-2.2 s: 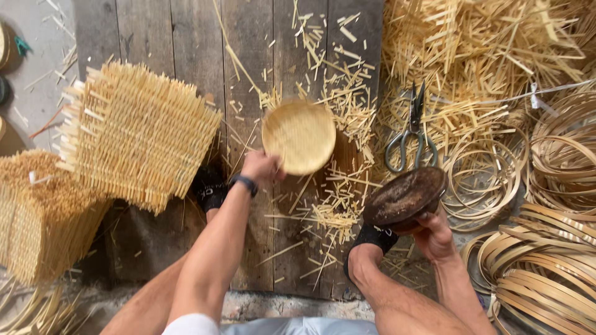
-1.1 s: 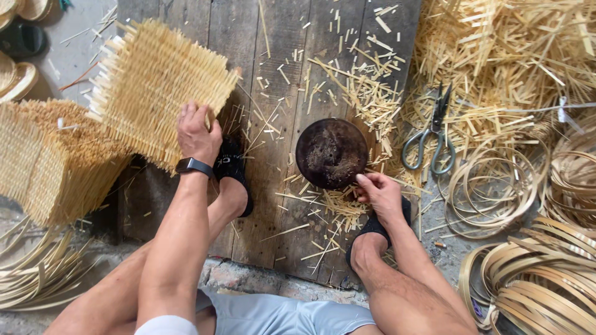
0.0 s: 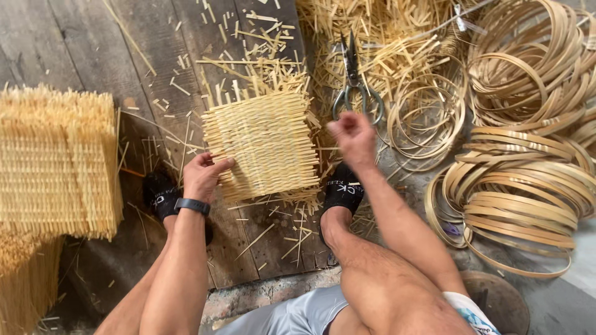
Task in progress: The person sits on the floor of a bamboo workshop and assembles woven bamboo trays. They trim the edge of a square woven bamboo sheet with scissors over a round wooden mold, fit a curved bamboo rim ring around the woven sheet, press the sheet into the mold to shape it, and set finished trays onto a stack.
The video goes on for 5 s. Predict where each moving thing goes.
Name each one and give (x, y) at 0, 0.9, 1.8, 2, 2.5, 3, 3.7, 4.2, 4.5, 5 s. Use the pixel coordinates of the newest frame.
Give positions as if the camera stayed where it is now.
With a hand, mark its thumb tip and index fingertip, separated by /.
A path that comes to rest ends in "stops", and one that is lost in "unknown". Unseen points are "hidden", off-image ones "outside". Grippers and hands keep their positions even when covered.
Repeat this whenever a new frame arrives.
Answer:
woven bamboo sheet: (261, 146) (254, 138) (254, 138) (254, 138) (254, 138) (254, 138) (254, 138) (254, 138) (254, 138) (265, 129)
bamboo rim ring: hidden (308, 160) (279, 152) (263, 156) (260, 152) (264, 134) (264, 135) (266, 135) (266, 140) (272, 138)
left hand: (232, 161)/(220, 154) (246, 139)/(261, 125) (186, 127)/(226, 125) (185, 124)/(201, 135) (195, 123)/(209, 137) (228, 137)/(222, 129) (229, 145)/(223, 135) (230, 139)/(225, 136) (229, 139)/(224, 137) (251, 101)/(252, 95)
right hand: (334, 127)/(342, 120) (363, 158)/(379, 111) (294, 103)/(291, 102) (319, 97)/(304, 116) (305, 129)/(299, 127) (298, 121)/(297, 108) (296, 114)/(297, 111) (296, 117)/(298, 112) (292, 126)/(297, 105) (260, 186)/(246, 146)

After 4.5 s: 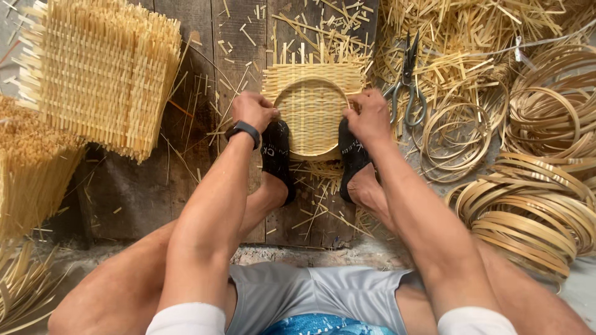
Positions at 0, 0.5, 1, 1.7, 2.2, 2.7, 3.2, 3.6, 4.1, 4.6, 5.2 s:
dark round wooden mold: hidden hidden hidden hidden (311, 110) (319, 104) (320, 113) (324, 117) (327, 121) stops
large metal scissors: (407, 84) (407, 84) (407, 84) (407, 84) (399, 82) (402, 100) (355, 136) (370, 127) (366, 122) (372, 121) (366, 115)
woven bamboo sheet: (312, 107) (323, 104) (326, 101) (317, 120) (326, 135) (326, 105) (320, 116) (324, 119) stops
bamboo rim ring: (311, 117) (320, 117) (318, 115) (315, 120) (311, 112) (317, 105) (318, 117) (323, 119) (326, 123) stops
left hand: (276, 106)/(272, 104) (314, 76)/(314, 71) (314, 76)/(317, 72) (319, 89)/(306, 82) (297, 141)/(300, 136) (334, 128)/(322, 81) (333, 139)/(322, 97) (333, 143)/(332, 102) (325, 149)/(341, 114) (329, 149)/(338, 110) (322, 153)/(331, 103)
right hand: (341, 111)/(351, 93) (291, 160)/(291, 118) (290, 143)/(298, 128) (389, 67)/(394, 80) (395, 110)/(410, 101) (394, 108)/(392, 109) (343, 149)/(348, 156) (371, 140)/(392, 127) (382, 123)/(392, 125) (384, 123)/(392, 126) (371, 124)/(391, 116)

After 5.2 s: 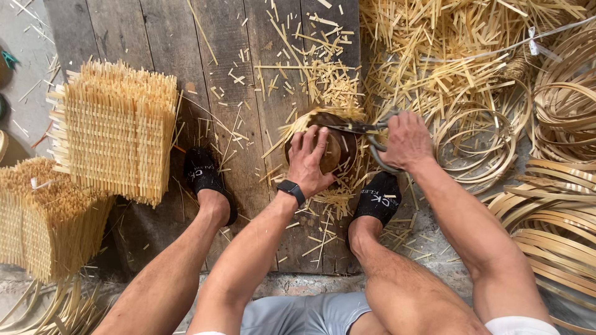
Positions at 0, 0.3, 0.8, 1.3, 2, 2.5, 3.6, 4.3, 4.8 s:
dark round wooden mold: (323, 147) (317, 147) (318, 148) (323, 152) (317, 145) (321, 153) (331, 169) (328, 164) (329, 151)
large metal scissors: (371, 130) (382, 131) (378, 140) (367, 139) (381, 135) (370, 129) (409, 100) stops
bamboo rim ring: (322, 148) (317, 147) (318, 149) (322, 152) (317, 146) (320, 153) (333, 168) (329, 166) (329, 152)
left hand: (326, 176)/(326, 126) (334, 170)/(315, 127) (336, 165)/(306, 125) (320, 176)/(332, 129) (338, 169)/(328, 122) (322, 183)/(346, 145) (340, 126)/(333, 123) (301, 152)/(299, 150) (313, 174)/(313, 170)
right hand: (376, 140)/(397, 129) (383, 138)/(407, 132) (374, 144)/(402, 135) (373, 143)/(400, 135) (379, 138)/(399, 128) (378, 143)/(399, 130) (358, 154)/(362, 155) (362, 158)/(362, 154) (354, 167)/(352, 171)

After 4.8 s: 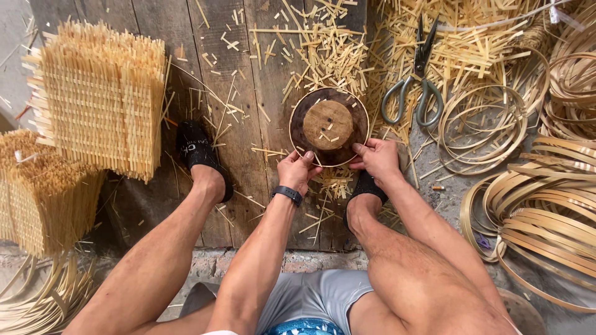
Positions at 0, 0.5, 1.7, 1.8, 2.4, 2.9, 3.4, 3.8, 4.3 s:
dark round wooden mold: (329, 126) (335, 114) (378, 129) (381, 131) (329, 124) (310, 111) stops
woven bamboo sheet: hidden (326, 111) (285, 107) (284, 112) hidden hidden hidden hidden hidden
bamboo rim ring: (329, 128) (329, 112) (285, 107) (284, 112) hidden hidden hidden hidden hidden
woven bamboo sheet: (95, 104) (95, 104) (95, 104) (95, 104) (95, 104) (83, 88) (84, 94) (83, 93) (30, 78)
left hand: (311, 150)/(311, 146) (291, 122)/(310, 102) (254, 120)/(264, 121) (262, 127)/(268, 128) (308, 112)/(306, 103) (164, 116)/(119, 94) (140, 121)/(112, 105) (139, 117)/(98, 97) (84, 102)/(85, 90)
right hand: (354, 144)/(352, 147) (333, 133)/(363, 95) (402, 132)/(381, 130) (405, 134)/(384, 135) (367, 115)/(338, 115) (347, 126)/(343, 131) (355, 126)/(349, 130) stops

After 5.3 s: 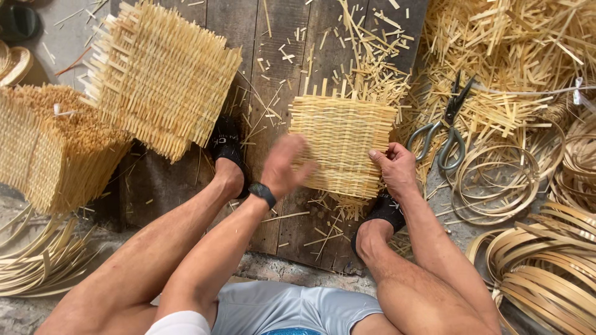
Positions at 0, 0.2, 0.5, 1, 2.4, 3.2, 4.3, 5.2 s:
bamboo rim ring: hidden hidden hidden hidden (372, 254) (362, 176) (340, 142) (340, 145)
left hand: (314, 161)/(307, 142) (306, 138)/(293, 125) (301, 147)/(284, 129) (262, 124)/(242, 108) (322, 130)/(321, 184) (322, 108)/(312, 127) (306, 132)/(299, 122) (306, 136)/(302, 132)
right hand: (371, 152)/(374, 149) (372, 154)/(377, 150) (391, 153)/(400, 149) (461, 204)/(463, 207) (340, 188)/(350, 174) (410, 142)/(414, 177) (379, 142)/(383, 138) (378, 141)/(379, 138)

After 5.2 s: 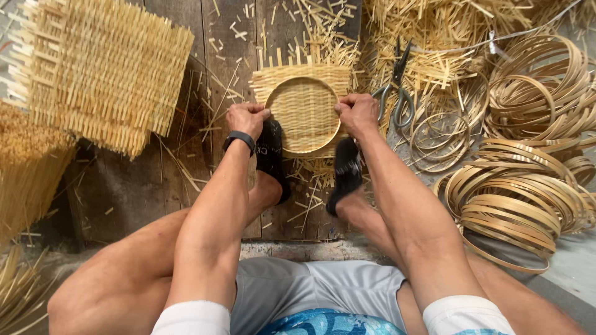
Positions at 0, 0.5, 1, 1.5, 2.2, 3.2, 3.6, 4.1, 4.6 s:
dark round wooden mold: hidden hidden hidden hidden (305, 105) (312, 111) (307, 116) (315, 107) (323, 112)
large metal scissors: (396, 86) (396, 86) (396, 86) (396, 86) (396, 86) (395, 100) (354, 107) (378, 128) (370, 109)
woven bamboo sheet: (303, 107) (315, 98) (314, 110) (299, 129) (318, 105) (318, 111) (311, 121) (318, 112) (324, 118)
bamboo rim ring: (303, 114) (310, 117) (303, 127) (295, 131) (306, 109) (312, 112) (306, 118) (315, 108) (323, 114)
left hand: (268, 110)/(264, 107) (290, 88)/(289, 75) (291, 92)/(294, 85) (287, 86)/(286, 90) (296, 135)/(309, 128) (318, 138)/(339, 109) (311, 140)/(312, 105) (332, 120)/(306, 89) (337, 130)/(322, 91)
right hand: (337, 105)/(337, 103) (293, 145)/(283, 109) (289, 159)/(287, 137) (300, 86)/(308, 107) (408, 126)/(407, 126) (381, 119)/(385, 123) (336, 128)/(339, 137) (364, 146)/(385, 138) (370, 124)/(389, 117)

